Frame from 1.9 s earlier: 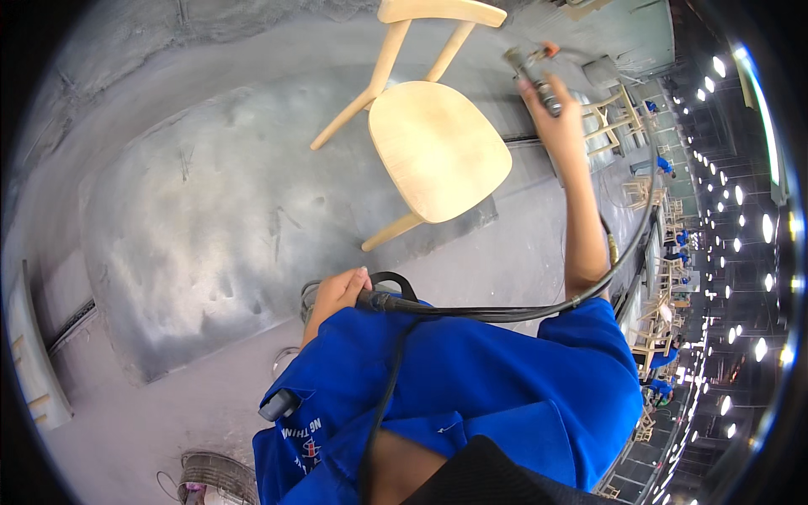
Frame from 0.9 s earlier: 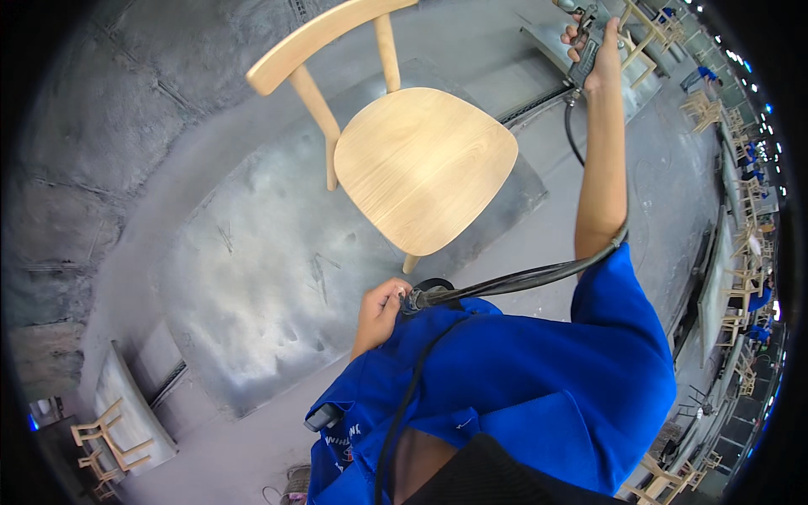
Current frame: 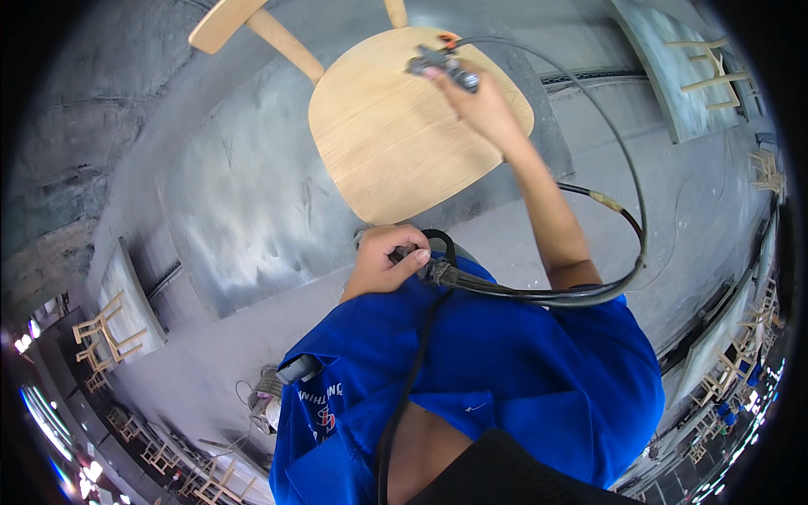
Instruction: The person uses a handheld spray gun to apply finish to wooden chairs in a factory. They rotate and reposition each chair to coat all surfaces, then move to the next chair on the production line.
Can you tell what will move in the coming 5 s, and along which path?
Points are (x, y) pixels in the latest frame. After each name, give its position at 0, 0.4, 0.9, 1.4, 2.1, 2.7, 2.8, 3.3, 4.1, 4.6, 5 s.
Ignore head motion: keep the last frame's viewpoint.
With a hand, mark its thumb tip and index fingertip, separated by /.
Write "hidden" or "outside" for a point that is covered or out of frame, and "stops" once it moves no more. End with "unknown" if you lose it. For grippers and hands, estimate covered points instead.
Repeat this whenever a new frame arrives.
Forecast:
metal spray gun: (442, 66) (498, 78) (451, 152) (451, 203) (453, 249) (588, 248) (560, 279) (567, 272) (556, 306) hidden hidden
black spray hoses: (518, 294) (484, 317) (474, 334) (485, 347) (481, 352) (465, 368) (464, 370) (463, 357) (508, 356) (487, 339) (484, 344)
left hand: (426, 253)/(424, 251) (395, 267)/(395, 264) (392, 277)/(392, 274) (407, 288)/(406, 286) (414, 299)/(413, 298) (421, 305)/(421, 302) (424, 307)/(421, 303) (460, 323)/(453, 317) (506, 305)/(495, 307) (489, 273)/(479, 278) (495, 286)/(486, 287)
right hand: (427, 76)/(441, 86) (471, 81)/(485, 97) (450, 155)/(465, 178) (452, 209)/(458, 224) (453, 252)/(456, 261) (589, 248)/(582, 243) (568, 273)/(560, 270) (571, 278)/(556, 272) (566, 301)/(553, 290) (473, 338)/(472, 341) (464, 346)/(462, 349)

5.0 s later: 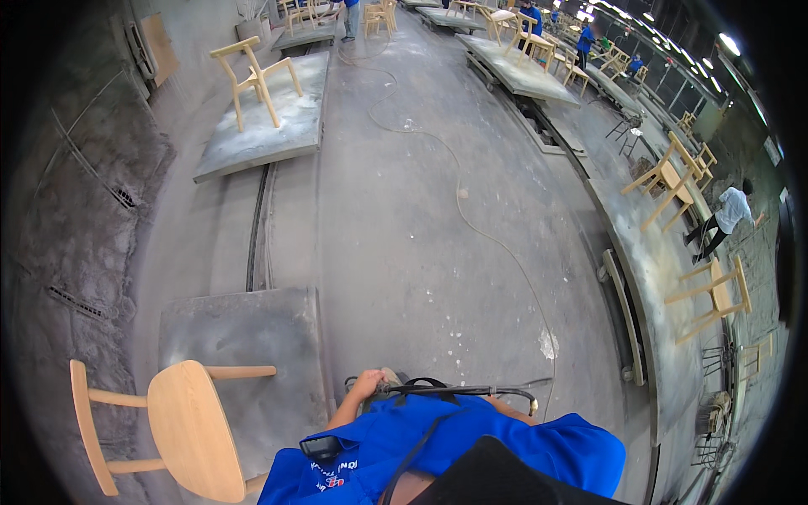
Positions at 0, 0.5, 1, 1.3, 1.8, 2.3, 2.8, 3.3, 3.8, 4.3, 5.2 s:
black spray hoses: (454, 390) (432, 390) (424, 437) (432, 458) (461, 451) (494, 435) (501, 436) (505, 424) (503, 422) (498, 417) (495, 420)
left hand: (384, 371)/(385, 380) (352, 403)/(354, 414) (346, 429)/(351, 440) (364, 444)/(366, 454) (381, 449)/(382, 457) (419, 440)/(415, 446) (412, 436)/(413, 434) (416, 452)/(409, 446) (427, 443)/(421, 439) (416, 445)/(410, 442) (411, 463)/(402, 458)
right hand: (472, 402)/(479, 402) (466, 413)/(472, 414) (448, 449)/(456, 449) (455, 467)/(462, 465) (488, 468)/(489, 463) (518, 454)/(518, 453) (513, 443)/(515, 441) (518, 446)/(518, 445) (512, 441)/(516, 439) (506, 442)/(511, 440) (501, 444)/(506, 440)

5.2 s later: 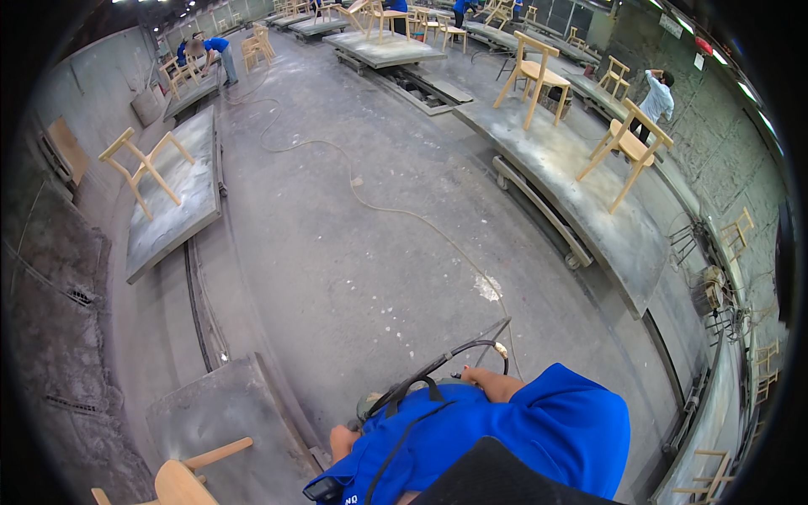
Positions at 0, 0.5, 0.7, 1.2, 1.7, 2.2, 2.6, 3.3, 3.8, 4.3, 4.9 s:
black spray hoses: (432, 366) (426, 354) (425, 350) (437, 364) (443, 394) (448, 430) (456, 454) (462, 458) (452, 447) (463, 462) (464, 468)
left hand: (360, 435)/(353, 433) (354, 434)/(347, 432) (356, 435)/(349, 431) (363, 440)/(356, 436) (363, 455)/(356, 450) (367, 479)/(359, 473) (376, 493)/(369, 486) (385, 496)/(377, 487) outside/(380, 500) outside/(389, 498) outside/(385, 504)
right hand: (457, 390)/(464, 386) (453, 385)/(455, 381) (453, 386)/(455, 382) (455, 398)/(462, 394) (462, 415)/(467, 415) (468, 444)/(472, 439) (484, 477)/(490, 473) (485, 473)/(489, 469) (488, 477)/(491, 465) (496, 476)/(498, 471) (508, 480)/(505, 477)

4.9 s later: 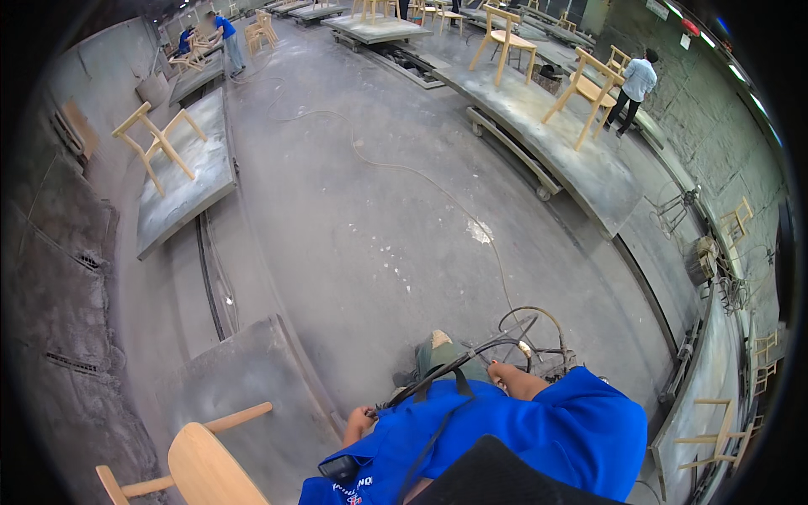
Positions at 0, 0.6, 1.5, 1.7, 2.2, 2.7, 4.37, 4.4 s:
black spray hoses: (452, 365) (432, 356) (443, 324) (440, 326) (409, 296) (382, 259) (267, 103) (266, 103)
left hand: (378, 416)/(375, 407) (380, 426)/(375, 421) (385, 370)/(389, 366) (391, 379)/(395, 380) (345, 355)/(349, 358) (304, 295)/(306, 301) (153, 148)/(142, 158) (149, 146)/(140, 156)
right hand: (498, 383)/(495, 383) (452, 359)/(461, 359) (469, 331)/(480, 335) (462, 323)/(472, 322) (422, 290)/(436, 292) (404, 253)/(415, 255) (264, 89)/(258, 102) (263, 89)/(257, 102)

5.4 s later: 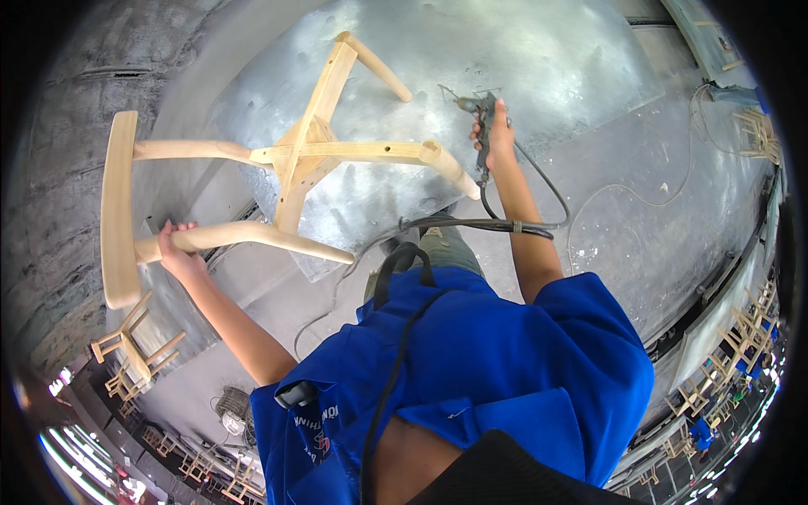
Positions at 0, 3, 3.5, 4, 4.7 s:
metal spray gun: (484, 120) (342, 268) (306, 210) (308, 185) (390, 182)
black spray hoses: (486, 225) (390, 380) (407, 296) (405, 318) (431, 327)
seatless wooden chair frame: (298, 154) hidden hidden (259, 165) (247, 176)
right hand: (501, 99)/(478, 117) (336, 297)/(349, 258) (310, 223)/(318, 207) (302, 207)/(316, 183) (390, 191)/(391, 176)

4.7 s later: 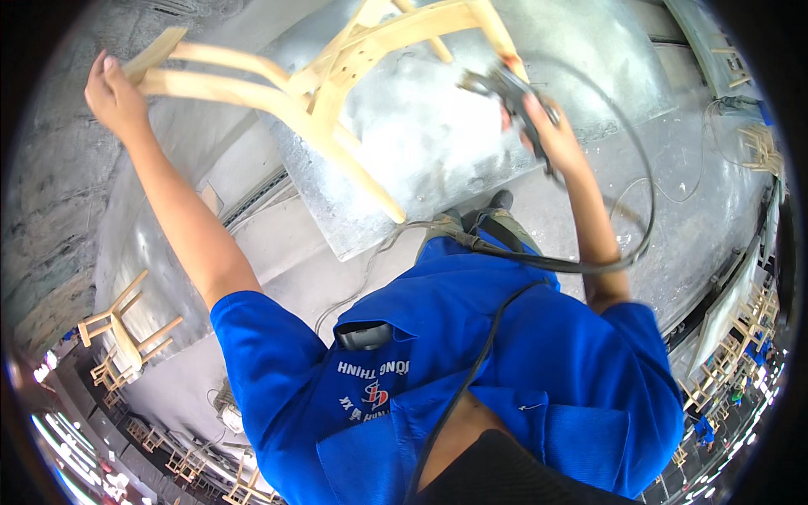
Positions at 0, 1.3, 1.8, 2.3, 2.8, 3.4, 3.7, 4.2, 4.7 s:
metal spray gun: (515, 98) (614, 188) (601, 201) (536, 109) (561, 211) (424, 153) (372, 113) (395, 158) (414, 120)
black spray hoses: (549, 263) (575, 306) (586, 296) (551, 219) (551, 295) (478, 259) (410, 209) (438, 247) (432, 227)
seatless wooden chair frame: (338, 69) (406, 84) (487, 136) (432, 104) (372, 75) (300, 63) (294, 69) (300, 62) (312, 45)
left hand: (116, 54)/(113, 50) (305, 119)/(266, 104) (344, 170)/(332, 153) (247, 14)/outside (296, 91)/(215, 82) (355, 172)/(338, 172) (350, 166)/(334, 169) (349, 170)/(332, 170) (319, 146)/(316, 152)
right hand: (527, 101)/(507, 99) (649, 184)/(600, 180) (624, 192)/(588, 196) (556, 95)/(527, 107) (578, 201)/(553, 209) (434, 140)/(422, 163) (392, 92)/(365, 112) (399, 149)/(390, 161) (425, 140)/(408, 123)

